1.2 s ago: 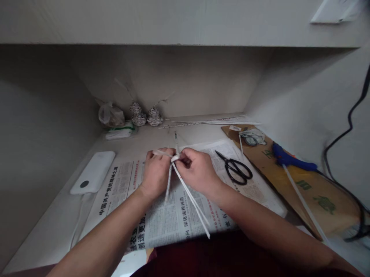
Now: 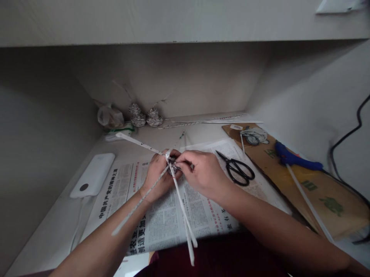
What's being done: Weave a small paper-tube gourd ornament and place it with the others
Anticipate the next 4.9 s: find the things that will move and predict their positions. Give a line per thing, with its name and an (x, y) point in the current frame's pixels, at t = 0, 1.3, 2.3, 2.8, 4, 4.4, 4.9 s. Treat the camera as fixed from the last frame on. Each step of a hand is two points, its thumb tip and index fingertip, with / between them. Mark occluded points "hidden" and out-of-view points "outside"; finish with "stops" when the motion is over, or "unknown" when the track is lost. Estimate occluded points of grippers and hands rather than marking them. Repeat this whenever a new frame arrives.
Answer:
woven paper-tube gourd with loose strands: (173, 166) (169, 161) (170, 156) (174, 159) (184, 171) (181, 166) (181, 168)
left hand: (180, 167)/(180, 159) (172, 164)/(175, 148) (176, 158)/(178, 147) (178, 161)/(183, 154) (181, 156)/(179, 158) (180, 150)/(176, 150) (178, 153)/(173, 155)
right hand: (180, 163)/(176, 165) (169, 171)/(172, 170) (177, 150)/(172, 150) (179, 154)/(179, 161) (195, 129)/(185, 137) (179, 151)/(180, 149) (178, 154)/(180, 152)

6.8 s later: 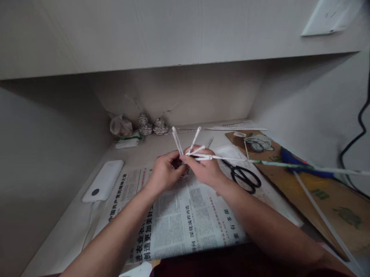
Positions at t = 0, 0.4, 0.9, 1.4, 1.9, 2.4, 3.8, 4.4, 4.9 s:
woven paper-tube gourd with loose strands: (181, 166) (181, 177) (174, 168) (177, 172) (174, 171) (176, 171) (181, 162) (181, 172) (181, 173)
left hand: (185, 164)/(186, 162) (190, 165)/(193, 164) (176, 150)/(176, 152) (179, 155)/(181, 155) (180, 154)/(180, 154) (182, 158)/(183, 162) (178, 163)/(183, 154) (185, 157)/(183, 155) (185, 157)/(180, 155)
right hand: (182, 156)/(183, 159) (186, 148)/(187, 151) (179, 165)/(184, 159) (185, 155)/(187, 158) (188, 154)/(187, 159) (185, 159)/(182, 159) (181, 155)/(180, 159) (185, 149)/(187, 156) (184, 151)/(186, 157)

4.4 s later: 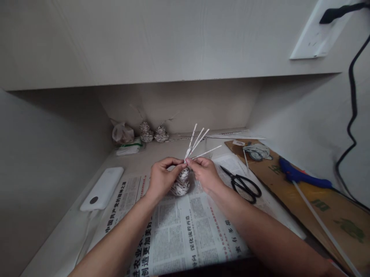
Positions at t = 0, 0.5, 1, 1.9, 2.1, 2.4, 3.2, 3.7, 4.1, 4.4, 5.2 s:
woven paper-tube gourd with loose strands: (182, 181) (182, 181) (180, 172) (178, 172) (179, 170) (180, 170) (179, 181) (177, 176) (176, 173) (178, 175) (180, 184)
left hand: (186, 165)/(184, 163) (186, 165)/(182, 163) (182, 165)/(184, 163) (185, 165)/(182, 161) (185, 166)/(181, 157) (187, 168)/(184, 159) (189, 176)/(192, 166) (185, 171)/(185, 164) (186, 169)/(183, 164) (187, 169)/(182, 164) (186, 167)/(181, 167)
right hand: (186, 158)/(188, 165) (185, 160)/(186, 165) (184, 162)/(184, 167) (186, 160)/(185, 164) (186, 160)/(186, 164) (187, 158)/(186, 162) (189, 163)/(184, 162) (189, 162)/(184, 155) (186, 159)/(186, 159) (187, 158)/(188, 159) (196, 151)/(192, 148)

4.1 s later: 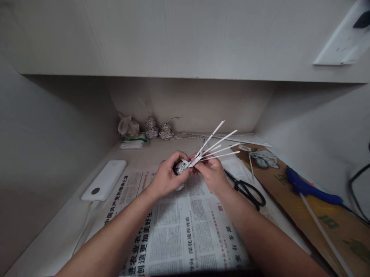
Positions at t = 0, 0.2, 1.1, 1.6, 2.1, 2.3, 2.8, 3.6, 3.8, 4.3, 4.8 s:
woven paper-tube gourd with loose strands: (181, 172) (183, 175) (184, 184) (188, 182) (189, 182) (188, 182) (188, 181) (186, 180) (189, 181) (200, 193) (194, 183)
left hand: (191, 170)/(188, 164) (192, 170)/(187, 164) (191, 168)/(185, 166) (190, 166)/(190, 166) (190, 168)/(191, 167) (191, 168)/(191, 167) (191, 166)/(189, 164) (189, 165)/(195, 163) (188, 166)/(191, 160) (192, 178)/(193, 172) (193, 175)/(190, 169)
right hand: (192, 160)/(191, 159) (193, 158)/(194, 159) (204, 152)/(199, 148) (190, 162)/(192, 164) (190, 162)/(190, 162) (191, 160)/(191, 162) (192, 160)/(192, 162) (195, 157)/(194, 160) (196, 158)/(193, 159) (190, 168)/(186, 159) (188, 165)/(188, 161)

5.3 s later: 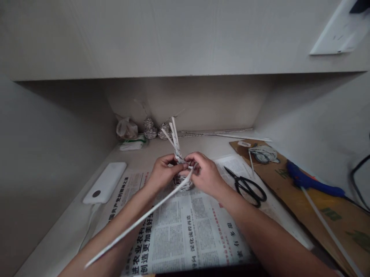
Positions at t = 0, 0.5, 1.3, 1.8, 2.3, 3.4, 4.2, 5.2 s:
right hand: (183, 173)/(185, 161) (204, 146)/(196, 161) (201, 150)/(201, 153) (189, 163)/(189, 163) (187, 165)/(189, 167) (189, 167)/(187, 167) (191, 165)/(188, 167) (188, 162)/(190, 163)

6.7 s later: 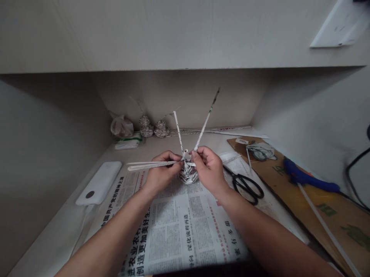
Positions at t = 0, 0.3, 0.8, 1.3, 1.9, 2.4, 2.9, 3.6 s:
woven paper-tube gourd with loose strands: (188, 172) (187, 173) (185, 175) (184, 177) (184, 178) (185, 178) (185, 178) (181, 177)
left hand: (183, 162)/(180, 162) (182, 163)/(180, 163) (183, 165)/(181, 165) (183, 163)/(178, 163) (184, 164)/(181, 156) (185, 169)/(184, 165) (185, 168)/(189, 166) (181, 161)/(181, 159)
right hand: (192, 153)/(192, 156) (189, 155)/(193, 159) (186, 163)/(185, 159) (188, 163)/(188, 160) (187, 161)/(191, 163) (185, 161)/(188, 162) (188, 163)/(184, 156) (184, 162)/(186, 161)

